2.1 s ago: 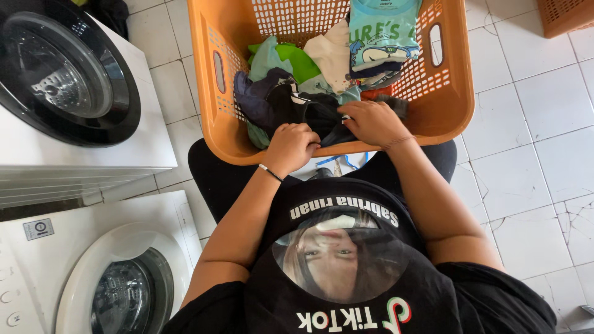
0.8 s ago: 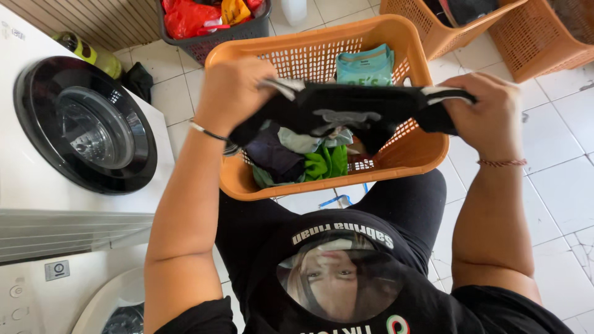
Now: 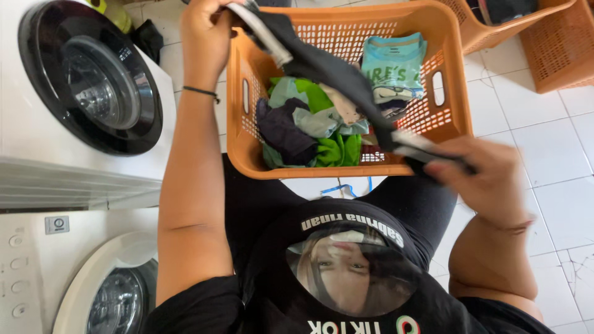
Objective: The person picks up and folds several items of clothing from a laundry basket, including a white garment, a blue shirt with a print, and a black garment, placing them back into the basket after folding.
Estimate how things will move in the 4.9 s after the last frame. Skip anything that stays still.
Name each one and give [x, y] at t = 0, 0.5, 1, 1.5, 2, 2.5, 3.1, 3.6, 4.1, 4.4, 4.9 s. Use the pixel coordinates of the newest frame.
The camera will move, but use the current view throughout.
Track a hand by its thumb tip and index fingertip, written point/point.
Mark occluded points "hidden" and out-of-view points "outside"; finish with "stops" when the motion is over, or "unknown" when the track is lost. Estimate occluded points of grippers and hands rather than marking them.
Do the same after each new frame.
black shirt with bear print: [334, 79] [281, 144] [282, 146] [283, 135] [256, 118] [316, 58] [271, 93] [257, 144] [253, 155] [267, 161] [256, 164]
left hand: [228, 10]/[237, 5] [245, 163]/[249, 156] [295, 207]/[296, 197] [265, 176]/[269, 185] [191, 123]/[208, 129] [141, 4]/outside [235, 77]/[248, 97] [133, 158]/[153, 141] [162, 159]/[181, 167] [173, 151]/[192, 150] [165, 154]/[188, 142]
right hand: [435, 166]/[438, 153] [284, 220]/[274, 211] [346, 211]/[336, 197] [345, 165]/[338, 149] [356, 100]/[353, 100] [486, 44]/[488, 55] [291, 165]/[302, 123] [381, 146]/[381, 134] [376, 167]/[367, 149] [364, 157]/[358, 147] [360, 170]/[347, 144]

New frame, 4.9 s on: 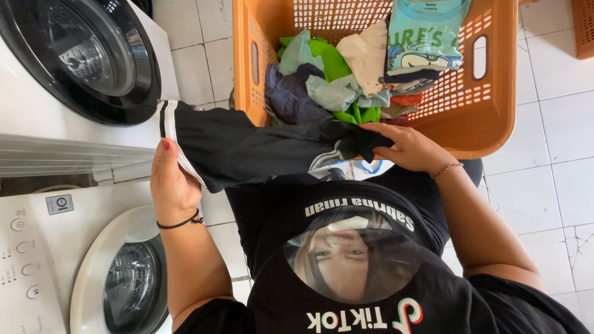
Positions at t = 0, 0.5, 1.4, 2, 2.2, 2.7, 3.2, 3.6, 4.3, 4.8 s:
black shirt with bear print: [265, 148] [265, 151] outside [287, 126] [287, 125] [290, 112] [278, 109] [281, 120] [279, 125] [277, 126]
left hand: [163, 141]/[187, 124] [165, 143]/[186, 127] outside [234, 207]/[240, 203] [240, 217]/[243, 215] [223, 154]/[229, 138] [228, 149]/[203, 125] [237, 168]/[221, 145] [225, 115]/[228, 116] [220, 106]/[220, 98]
right hand: [377, 154]/[363, 125] [360, 154]/[357, 128] outside [385, 131]/[374, 124] [389, 129]/[377, 127] [370, 94]/[378, 96] [365, 88]/[364, 66] [363, 107]/[360, 79] [253, 103]/[265, 105] [251, 102]/[256, 100]

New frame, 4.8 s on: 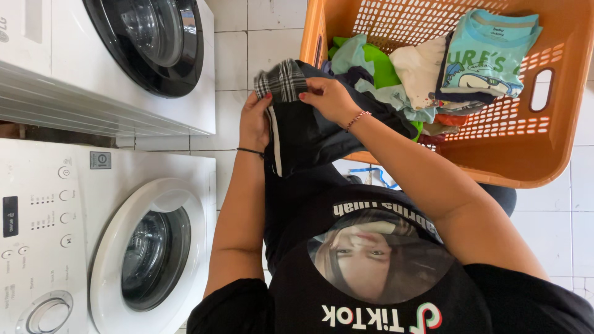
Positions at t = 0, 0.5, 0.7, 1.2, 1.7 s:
black shirt with bear print: [320, 125] [325, 114] [325, 110] [326, 129] [325, 124]
left hand: [268, 96]/[270, 88] [277, 163]/[294, 156] [272, 160]/[283, 152] [282, 83]/[298, 99] [287, 77]/[304, 82]
right hand: [302, 97]/[306, 96] [324, 135]/[307, 136] [323, 149]/[307, 144] [331, 81]/[322, 69] [335, 86]/[332, 83]

